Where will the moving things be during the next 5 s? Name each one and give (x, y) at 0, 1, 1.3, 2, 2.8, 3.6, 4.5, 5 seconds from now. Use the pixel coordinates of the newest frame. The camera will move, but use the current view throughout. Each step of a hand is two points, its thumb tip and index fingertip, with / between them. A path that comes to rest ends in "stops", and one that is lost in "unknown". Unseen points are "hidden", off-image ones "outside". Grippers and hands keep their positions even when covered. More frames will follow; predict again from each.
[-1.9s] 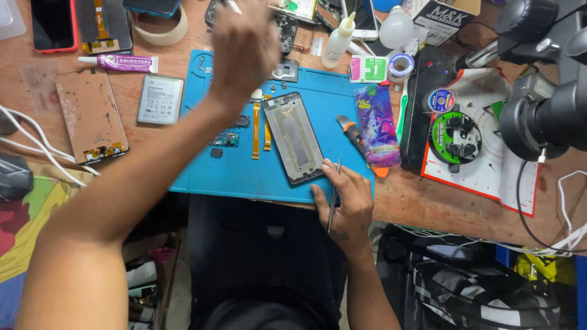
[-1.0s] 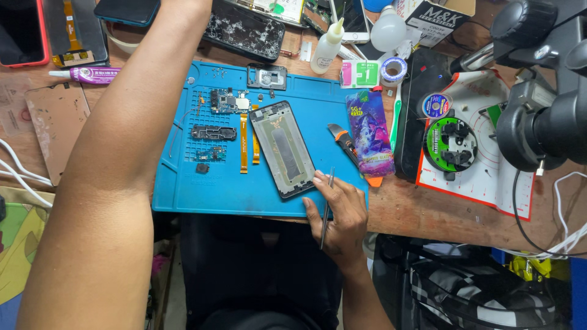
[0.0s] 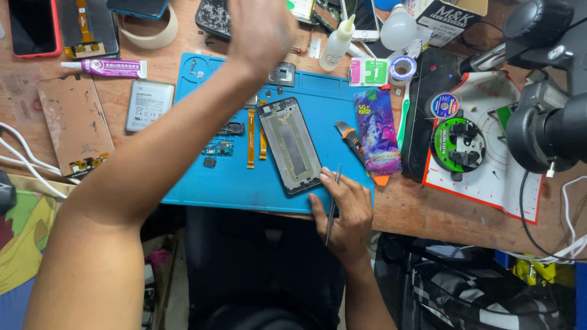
phone midframe with grey inner plate: (291, 145) (291, 145) (291, 145) (291, 152) (286, 165) (287, 172) (304, 152) (302, 148)
thin metal scraper tool: (333, 205) (359, 212) (336, 196) (353, 196) (344, 223) (329, 222) (332, 237) (329, 215)
left hand: (285, 13)/(280, 18) (305, 189)/(312, 166) (304, 214)/(279, 170) (305, 170)/(301, 160) (306, 179)/(294, 175) (308, 183)/(302, 190) (310, 162)/(299, 151) (304, 168)/(294, 143)
right hand: (311, 193)/(323, 175) (343, 192)/(343, 177) (311, 201)/(326, 173) (328, 196)/(349, 164) (332, 207)/(336, 201) (317, 211)/(324, 210) (321, 219)/(326, 219) (319, 198)/(324, 195)

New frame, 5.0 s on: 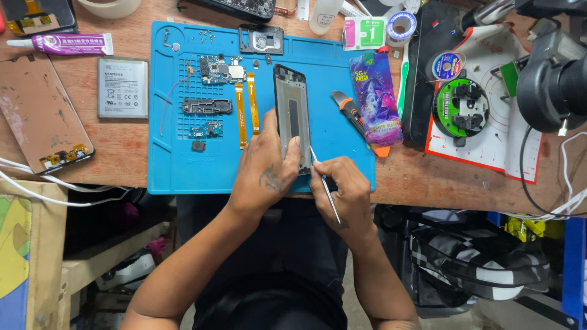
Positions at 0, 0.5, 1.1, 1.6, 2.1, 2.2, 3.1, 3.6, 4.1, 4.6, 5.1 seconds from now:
thin metal scraper tool: (326, 187) (328, 189) (334, 207) (333, 207) (329, 203) (327, 198) (326, 183) (330, 199) (328, 179) (326, 176) (325, 167)
left hand: (296, 140)/(283, 113) (294, 141)/(278, 105) (294, 139)/(277, 108) (293, 142)/(277, 107) (295, 135)/(272, 96) (294, 136)/(272, 97) (294, 138)/(273, 97) (294, 138)/(260, 88) (292, 136)/(263, 85) (291, 145)/(263, 96) (291, 147)/(264, 99)
right hand: (313, 170)/(319, 167) (315, 171)/(319, 166) (320, 186)/(327, 191) (319, 186)/(328, 190) (315, 184)/(323, 191) (314, 177)/(321, 183) (314, 164)/(322, 165) (315, 178)/(323, 181) (314, 159)/(321, 159) (313, 157)/(320, 156) (314, 149)/(321, 148)

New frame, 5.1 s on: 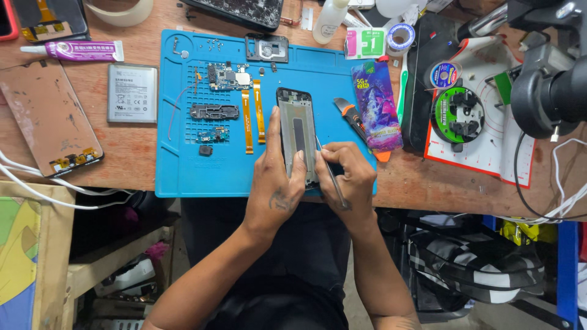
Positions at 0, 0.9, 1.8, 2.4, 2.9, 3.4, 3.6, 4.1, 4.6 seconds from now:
phone midframe with grey inner plate: (298, 136) (297, 138) (298, 139) (299, 141) (298, 143) (299, 144) (299, 145) (309, 154) (309, 160)
thin metal scraper tool: (331, 172) (331, 172) (331, 162) (328, 146) (333, 150) (335, 132) (337, 127) (378, 153) (375, 208)
left hand: (299, 154)/(273, 107) (298, 156)/(272, 110) (298, 157)/(272, 111) (299, 158)/(273, 111) (299, 158)/(273, 111) (298, 160)/(271, 114) (299, 159)/(273, 115) (314, 174)/(294, 135) (336, 216)/(325, 196)
right hand: (320, 155)/(327, 155) (319, 155)/(326, 152) (318, 144)/(325, 142) (315, 127)/(321, 123) (317, 130)/(323, 123) (317, 120)/(325, 113) (318, 113)/(323, 109) (366, 143)/(366, 138) (359, 204)/(351, 202)

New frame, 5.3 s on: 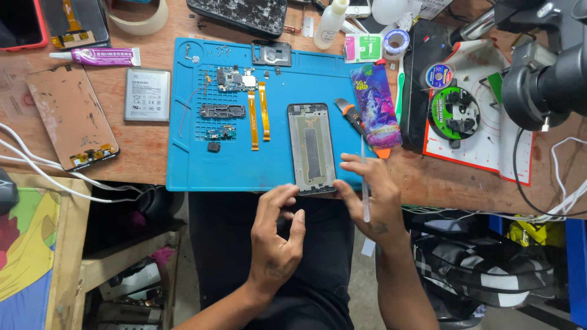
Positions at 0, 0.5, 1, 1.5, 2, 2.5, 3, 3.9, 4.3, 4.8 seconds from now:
phone midframe with grey inner plate: (312, 148) (295, 159) (290, 139) (233, 124) (199, 118) (185, 116) (208, 117) (299, 127) (307, 138) (304, 134)
thin metal scraper tool: (364, 179) (352, 185) (372, 173) (338, 145) hidden hidden hidden (351, 193) (368, 175) (376, 159)
left hand: (300, 215)/(295, 190) (312, 172)/(281, 137) (280, 149)/(283, 134) (225, 140)/(231, 134) (195, 142)/(199, 131) (184, 139)/(192, 136) (204, 135)/(207, 125) (306, 146)/(290, 115) (316, 160)/(302, 132) (310, 148)/(296, 117)
right hand: (338, 183)/(347, 166) (323, 191)/(328, 171) (344, 174)/(352, 154) (317, 161)/(320, 127) (284, 204)/(280, 161) (279, 246)/(273, 220) (427, 175)/(400, 147) (338, 185)/(339, 174) (339, 176)/(356, 170) (380, 168)/(364, 146)

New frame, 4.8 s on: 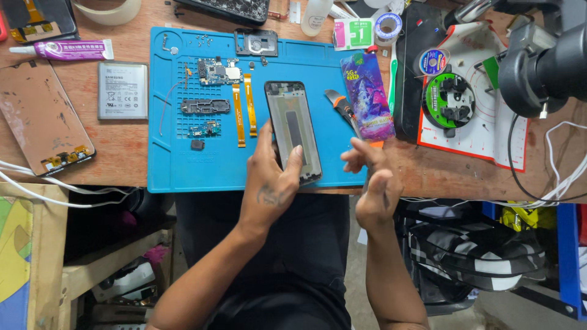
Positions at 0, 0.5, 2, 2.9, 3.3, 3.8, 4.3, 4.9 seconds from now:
thin metal scraper tool: (369, 158) (327, 187) (326, 195) (314, 201) (371, 216) (340, 195) (320, 198) (306, 198)
left hand: (300, 146)/(283, 112) (299, 142)/(281, 110) (298, 168)/(272, 125) (291, 188)/(280, 129) (298, 190)/(281, 129) (277, 153)/(281, 125) (286, 138)/(286, 128) (286, 137)/(285, 131)
right hand: (373, 168)/(356, 143) (306, 185)/(317, 173) (302, 203)/(320, 184) (290, 195)/(295, 171) (345, 211)/(347, 194) (360, 198)/(334, 187) (307, 191)/(308, 179) (291, 190)/(292, 169)

